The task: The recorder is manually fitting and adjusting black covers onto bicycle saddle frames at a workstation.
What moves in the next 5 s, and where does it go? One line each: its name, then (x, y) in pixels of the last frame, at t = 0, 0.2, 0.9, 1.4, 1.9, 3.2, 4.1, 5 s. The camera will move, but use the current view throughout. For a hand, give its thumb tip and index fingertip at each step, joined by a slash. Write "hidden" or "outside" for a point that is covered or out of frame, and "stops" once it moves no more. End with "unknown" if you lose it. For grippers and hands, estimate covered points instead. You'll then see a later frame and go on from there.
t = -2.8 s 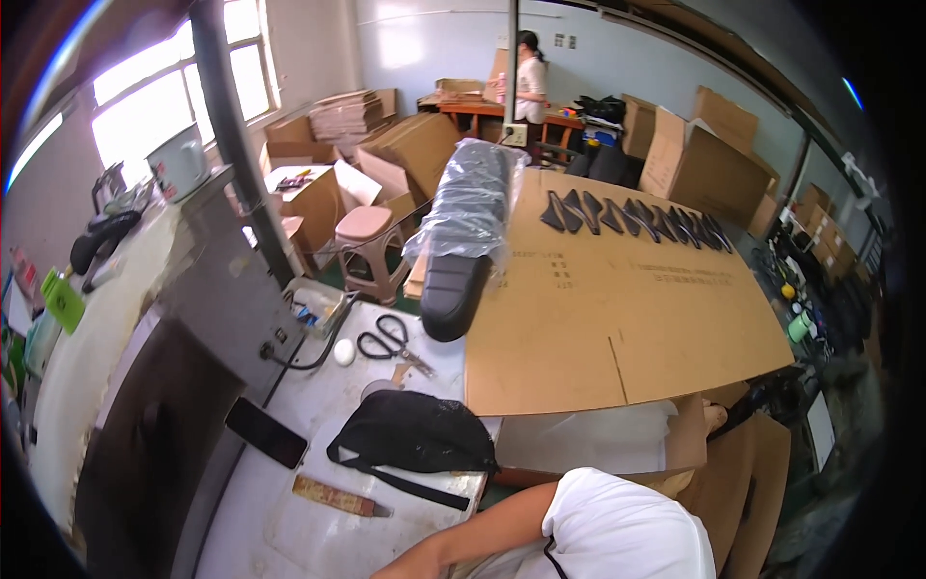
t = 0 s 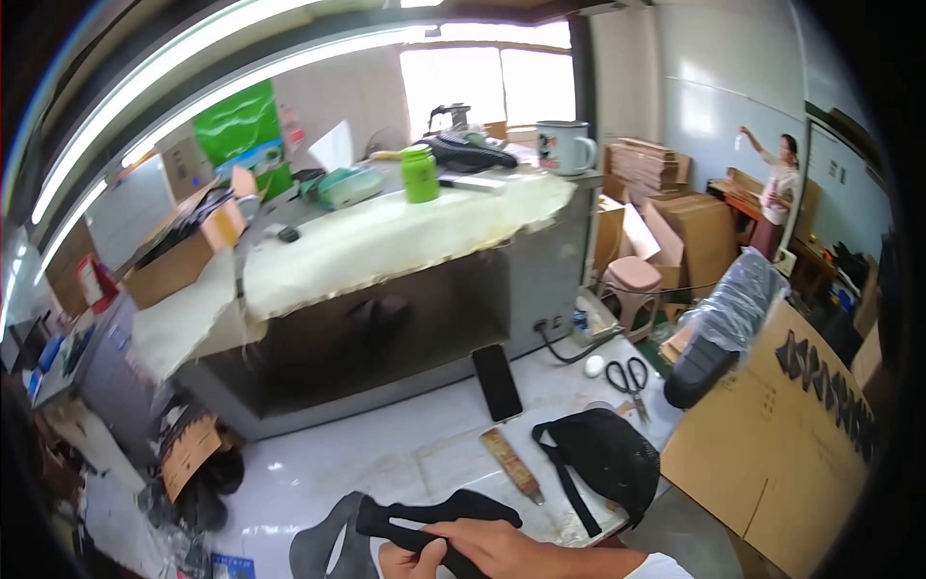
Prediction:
black covered bicycle saddle: (441, 530) (409, 536) (411, 562) (426, 532) (382, 546) outside outside (417, 566)
left hand: (437, 536)/(442, 536) (436, 547)/(440, 545) (372, 535)/(372, 539) (451, 572)/(460, 558) (445, 570)/(427, 552) outside outside/(422, 570) (403, 539)/(427, 543)
right hand: (449, 544)/(429, 530) (448, 548)/(426, 527) (431, 558)/(404, 548) (442, 542)/(419, 528) (456, 530)/(453, 499) (461, 550)/(477, 560) (426, 557)/(438, 572) (456, 527)/(445, 553)

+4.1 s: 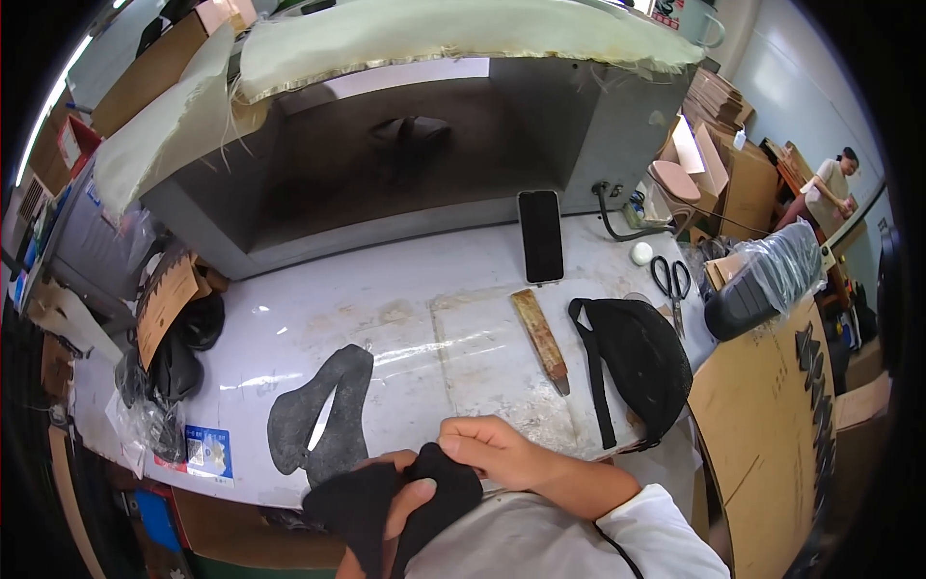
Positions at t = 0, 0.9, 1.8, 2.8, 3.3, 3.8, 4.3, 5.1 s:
black covered bicycle saddle: (394, 510) (428, 457) (444, 457) (430, 561) (435, 577) (439, 569) outside (455, 558)
left hand: (430, 480)/(432, 462) (416, 419)/(443, 427) (410, 441)/(407, 457) (408, 572)/(410, 578) outside outside/(397, 577) (380, 560)/(405, 568) (410, 545)/(421, 546)
right hand: (442, 447)/(452, 468) (482, 410)/(464, 443) (491, 474)/(485, 417) (450, 559)/(418, 532) outside/(416, 549) (445, 549)/(424, 535) (420, 565)/(389, 519) (440, 538)/(420, 478)

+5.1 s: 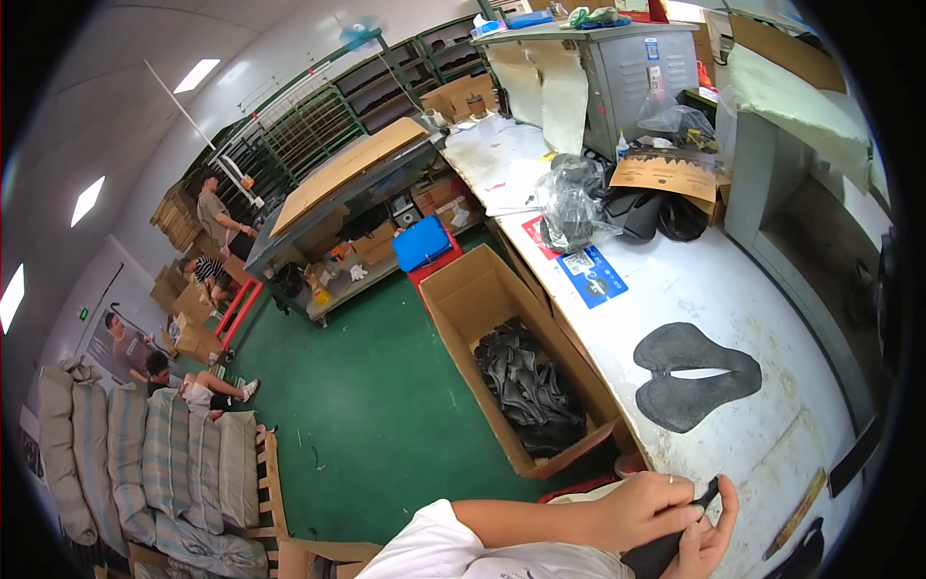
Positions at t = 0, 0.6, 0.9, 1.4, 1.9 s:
black covered bicycle saddle: (663, 547) (672, 534) (684, 527) (703, 538) (714, 536)
left hand: (694, 502)/(669, 513) (698, 496)/(668, 508) (708, 490)/(679, 511) (720, 512)/(692, 519) (707, 557)/(731, 514)
right hand: (692, 524)/(722, 481) (692, 513)/(742, 470) (700, 520)/(750, 475) (728, 520)/(775, 491) (751, 510)/(775, 478)

